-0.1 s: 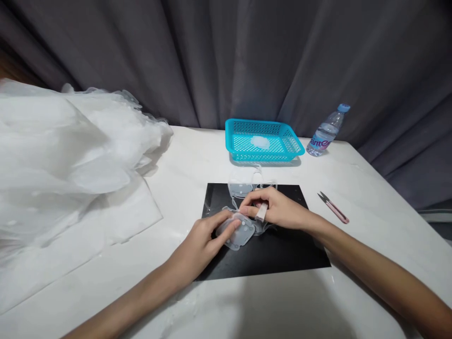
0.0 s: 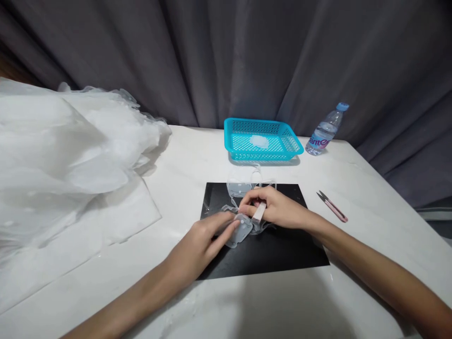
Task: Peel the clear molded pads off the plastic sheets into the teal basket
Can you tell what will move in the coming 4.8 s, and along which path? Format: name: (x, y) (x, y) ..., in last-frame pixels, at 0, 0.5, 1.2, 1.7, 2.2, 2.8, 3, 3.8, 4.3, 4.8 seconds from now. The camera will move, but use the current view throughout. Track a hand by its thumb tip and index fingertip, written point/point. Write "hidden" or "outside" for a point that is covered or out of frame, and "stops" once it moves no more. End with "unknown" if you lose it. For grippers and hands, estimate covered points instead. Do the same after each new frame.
clear molded pad: (238, 230) (231, 222) (232, 220) (240, 213) (241, 212) (241, 214) (242, 212) (256, 141) stops
clear plastic sheet scrap with cutouts: (251, 192) (250, 187) (310, 156) (348, 167) stops
white pen-shaped tool: (259, 213) (270, 192) (371, 137) (336, 179) (320, 203) (319, 201) (315, 202) (300, 198) stops
left hand: (238, 229)/(238, 238) (225, 213)/(230, 218) (219, 200)/(231, 211) (212, 185)/(240, 198) (208, 182)/(243, 194) (207, 183)/(247, 196) (209, 182)/(248, 196) (219, 136)/(215, 136) (88, 112)/(18, 85) unknown
right hand: (241, 210)/(243, 217) (259, 180)/(260, 170) (330, 132)/(329, 139) (334, 168)/(332, 167) (325, 201)/(320, 197) (326, 198)/(318, 198) (320, 199)/(317, 200) (302, 189)/(304, 196) stops

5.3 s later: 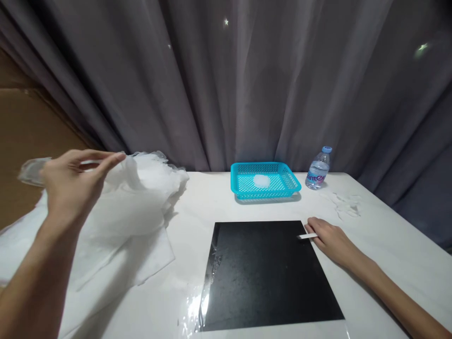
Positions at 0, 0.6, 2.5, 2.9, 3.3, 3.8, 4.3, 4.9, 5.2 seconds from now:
white pen-shaped tool: (307, 235) (297, 246) (298, 217) (398, 177) (343, 191) (308, 200) (285, 206) (310, 208) (337, 218)
translucent sheet of molded pads: (126, 196) (205, 214) (253, 273) (285, 242) (264, 268) (265, 275) (264, 266) stops
left hand: (126, 155)/(116, 155) (207, 171)/(204, 173) (213, 230)/(220, 210) (236, 200)/(241, 199) (239, 201)/(245, 219) (242, 221)/(243, 219) (242, 202)/(244, 191) (226, 212)/(219, 209) (228, 204)/(222, 204)
right hand: (308, 226)/(313, 235) (286, 230)/(291, 232) (288, 226)/(284, 215) (327, 181)/(325, 170) outside (268, 215)/(268, 208) (281, 209)/(284, 206) (313, 214)/(314, 217) (344, 223)/(344, 227)

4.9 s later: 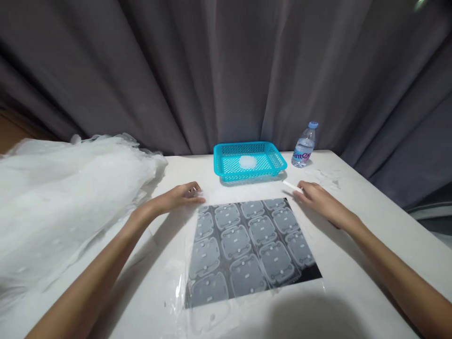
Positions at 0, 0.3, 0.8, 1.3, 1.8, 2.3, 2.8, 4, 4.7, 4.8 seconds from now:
white pen-shaped tool: (293, 187) (318, 195) (336, 207) stops
pink thread snips: (326, 217) (326, 217) (324, 213) (322, 268) outside outside outside outside outside outside
left hand: (207, 198)/(200, 195) (209, 190)/(204, 190) (255, 298)/(243, 275) (248, 294)/(245, 297) (251, 299)/(251, 295) (254, 297)/(254, 297) (256, 293)/(254, 293) (253, 311)/(251, 302) (250, 309)/(250, 301) (249, 306)/(252, 301)
right hand: (295, 193)/(297, 196) (324, 199)/(324, 203) (321, 211)/(328, 211) (313, 244)/(323, 262) (293, 311)/(271, 326) (285, 312)/(260, 327) (283, 318)/(261, 318) (276, 302)/(265, 331) (276, 303)/(267, 331) (276, 303)/(262, 324)

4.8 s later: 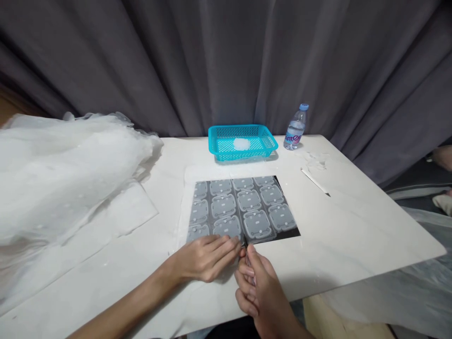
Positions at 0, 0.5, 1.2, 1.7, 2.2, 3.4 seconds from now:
pink thread snips: (248, 261) (247, 253) (248, 255) (245, 252) (244, 248) (236, 224)
left hand: (234, 253)/(237, 250) (232, 245)/(238, 245) (227, 251)/(239, 239) (226, 256)/(239, 245) (223, 255)/(239, 244) (224, 264)/(238, 253)
right hand: (253, 244)/(245, 265) (258, 239)/(240, 254) (262, 242)/(240, 256) (251, 236)/(245, 261) (252, 232)/(242, 255) (238, 211)/(235, 222)

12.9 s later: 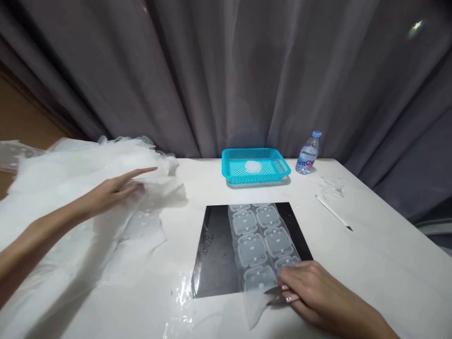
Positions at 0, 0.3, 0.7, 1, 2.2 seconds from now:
pink thread snips: (281, 295) (282, 298) (300, 194) (299, 194) (296, 192)
translucent half sheet of molded pads: (147, 212) (149, 206) (151, 198) (155, 200) (155, 200)
right hand: (292, 287)/(293, 300) (281, 297)/(282, 298) (298, 196)/(295, 190) (297, 196)/(296, 192) (295, 191)/(294, 192)

